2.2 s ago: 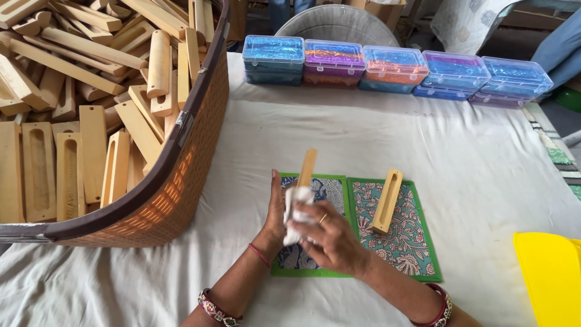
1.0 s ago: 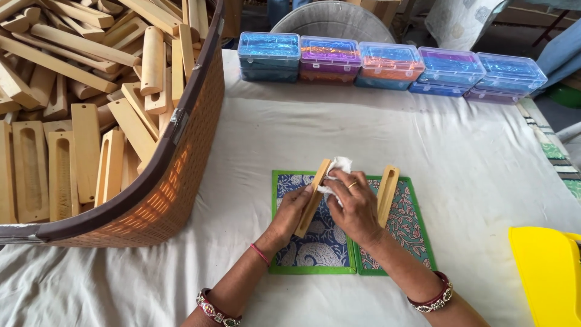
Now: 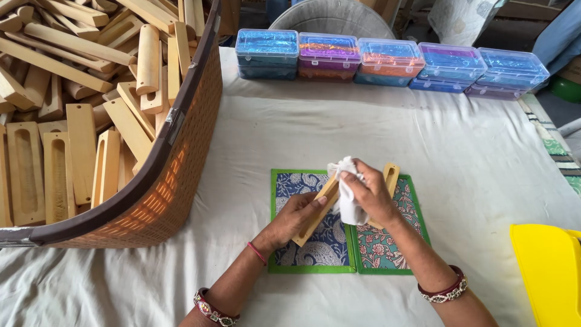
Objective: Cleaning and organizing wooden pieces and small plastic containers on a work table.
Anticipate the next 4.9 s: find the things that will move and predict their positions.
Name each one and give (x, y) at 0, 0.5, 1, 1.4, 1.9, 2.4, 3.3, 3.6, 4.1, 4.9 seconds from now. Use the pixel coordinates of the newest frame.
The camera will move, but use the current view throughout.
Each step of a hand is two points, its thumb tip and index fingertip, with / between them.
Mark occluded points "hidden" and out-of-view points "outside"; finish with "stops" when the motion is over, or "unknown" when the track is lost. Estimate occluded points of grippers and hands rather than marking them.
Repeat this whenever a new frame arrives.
grooved wooden piece: (320, 207) (309, 193) (310, 196) (301, 191) (294, 190) (300, 183) (321, 209) (317, 200) (297, 181) (315, 193)
white wiping cloth: (348, 191) (320, 191) (315, 190) (304, 203) (296, 214) (293, 212) (348, 193) (335, 185) (298, 209) (340, 179)
left hand: (324, 198)/(329, 201) (300, 178)/(317, 189) (305, 181)/(318, 187) (281, 169)/(313, 180) (282, 174)/(301, 180) (290, 175)/(308, 186) (327, 197)/(333, 203) (315, 187)/(325, 195) (277, 170)/(303, 175) (310, 183)/(320, 201)
right hand: (346, 174)/(340, 168) (318, 201)/(316, 174) (318, 210)/(306, 193) (310, 224)/(296, 205) (304, 237)/(289, 226) (305, 232)/(287, 217) (344, 176)/(337, 170) (332, 184)/(334, 161) (305, 232)/(290, 215) (333, 186)/(338, 168)

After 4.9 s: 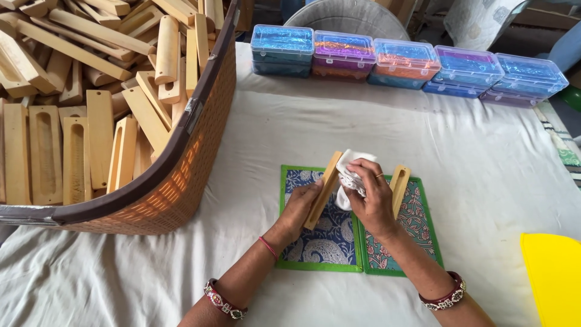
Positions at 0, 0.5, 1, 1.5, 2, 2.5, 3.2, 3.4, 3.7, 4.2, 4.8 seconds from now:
grooved wooden piece: (323, 190) (321, 191) (316, 191) (309, 183) (305, 177) (321, 196) (327, 198) (330, 201) (315, 187) (298, 181) (295, 181)
white wiping cloth: (350, 177) (334, 179) (328, 184) (317, 196) (297, 208) (332, 179) (351, 185) (354, 189) (326, 192) (304, 218) (326, 205)
left hand: (319, 180)/(328, 199) (314, 177)/(327, 176) (313, 174)/(323, 191) (305, 169)/(317, 182) (296, 169)/(311, 180) (318, 182)/(331, 188) (326, 183)/(334, 196) (330, 183)/(337, 199) (307, 171)/(322, 182) (286, 166)/(298, 179) (288, 169)/(299, 174)
right hand: (343, 184)/(348, 166) (326, 202)/(324, 183) (325, 202)/(323, 190) (316, 219)/(309, 203) (305, 232)/(295, 216) (333, 199)/(327, 179) (355, 175)/(350, 162) (356, 175)/(356, 167) (324, 203)/(323, 181) (313, 242)/(305, 235) (325, 218)/(314, 208)

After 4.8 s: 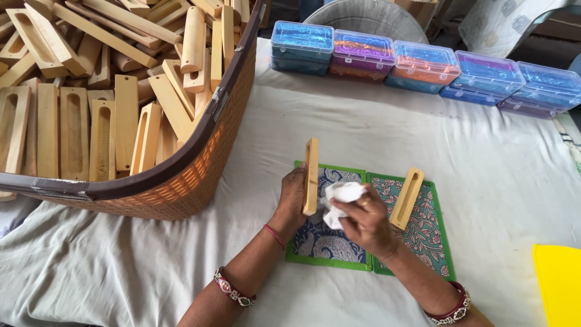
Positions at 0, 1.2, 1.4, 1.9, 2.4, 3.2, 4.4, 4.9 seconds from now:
grooved wooden piece: (310, 176) (336, 193) (326, 178) (331, 195) (342, 204) (318, 178) (328, 191) (319, 176)
white wiping cloth: (341, 202) (357, 175) (326, 191) (348, 179) (364, 188) (327, 205) (351, 179) (322, 219)
left hand: (304, 164)/(315, 169) (333, 175)/(347, 191) (313, 165)/(332, 180) (323, 171)/(343, 183) (356, 206)/(348, 206) (311, 165)/(329, 165) (329, 176)/(335, 196) (311, 163)/(322, 179)
right hand: (340, 215)/(330, 203) (354, 185)/(355, 159) (325, 216)/(319, 188) (338, 197)/(340, 169) (363, 176)/(363, 165) (329, 221)/(323, 201) (350, 196)/(344, 178) (332, 232)/(321, 223)

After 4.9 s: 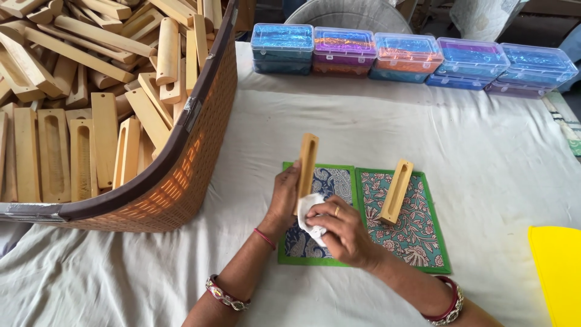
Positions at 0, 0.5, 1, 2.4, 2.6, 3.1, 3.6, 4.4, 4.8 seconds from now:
grooved wooden piece: (306, 174) (323, 196) (327, 200) (290, 169) (296, 172) (328, 181) (306, 166) (288, 176) (288, 176)
grooved wooden piece: (395, 192) (395, 192) (395, 192) (395, 192) (395, 192) (395, 192) (395, 192) (356, 184) (343, 173)
white wiping cloth: (311, 216) (335, 173) (350, 167) (306, 222) (309, 206) (334, 182) (419, 169) (375, 197) (385, 182)
left hand: (296, 162)/(310, 176) (310, 176)/(332, 184) (339, 198)/(337, 194) (283, 163)/(295, 169) (287, 162)/(302, 168) (312, 175)/(326, 198) (311, 171)/(296, 156) (355, 225)/(343, 182) (334, 199)/(327, 175)
right hand: (322, 229)/(310, 220) (338, 188)/(328, 172) (349, 180)/(344, 169) (311, 238)/(299, 230) (318, 224)/(299, 211) (336, 192)/(325, 174) (422, 150)/(419, 136) (366, 167)/(373, 156) (379, 156)/(396, 149)

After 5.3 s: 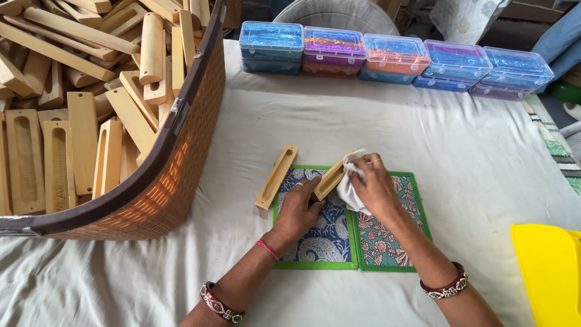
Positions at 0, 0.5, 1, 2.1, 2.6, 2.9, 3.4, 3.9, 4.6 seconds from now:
grooved wooden piece: (333, 176) (334, 176) (337, 178) (340, 180) (345, 176) (342, 180) (339, 183) (341, 182) (343, 180)
white wiping cloth: (353, 183) (347, 185) (360, 181) (348, 187) (325, 181) (359, 194) (354, 180) (357, 187) (322, 171)
left hand: (322, 204)/(319, 176) (319, 203)/(322, 176) (321, 204)/(323, 176) (317, 198)/(312, 167) (312, 201)/(315, 167) (322, 195)/(314, 172) (323, 200)/(315, 169) (318, 198)/(309, 170) (316, 196)/(301, 154)
right hand: (351, 174)/(355, 163) (343, 192)/(344, 175) (359, 178)/(354, 169) (349, 185)/(343, 173) (327, 204)/(323, 182) (358, 182)/(354, 166) (359, 180)/(354, 158) (365, 176)/(356, 163) (328, 201)/(322, 180)

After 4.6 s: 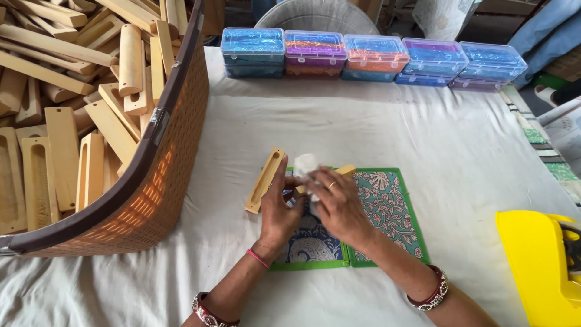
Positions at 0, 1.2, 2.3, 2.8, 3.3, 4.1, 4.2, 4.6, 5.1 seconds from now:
grooved wooden piece: (326, 179) (320, 185) (326, 186) (325, 185) (328, 185) (326, 178) (328, 182) (317, 195) (316, 190)
white wiping cloth: (307, 172) (308, 191) (327, 209) (348, 193) (343, 183) (357, 185) (357, 183) (334, 189) (329, 203)
left hand: (303, 197)/(285, 156) (312, 208)/(287, 157) (308, 207)/(311, 182) (315, 205)/(310, 178) (310, 203)/(305, 170) (302, 189)/(307, 184) (303, 187)/(313, 189) (310, 190)/(321, 202) (305, 189)/(318, 194)
right hand: (315, 201)/(307, 180) (314, 218)/(302, 206) (323, 204)/(323, 193) (347, 185)/(345, 177) (343, 185)/(338, 171) (354, 167)/(351, 156) (354, 166)/(352, 159) (334, 188)/(334, 176) (331, 198)/(326, 186)

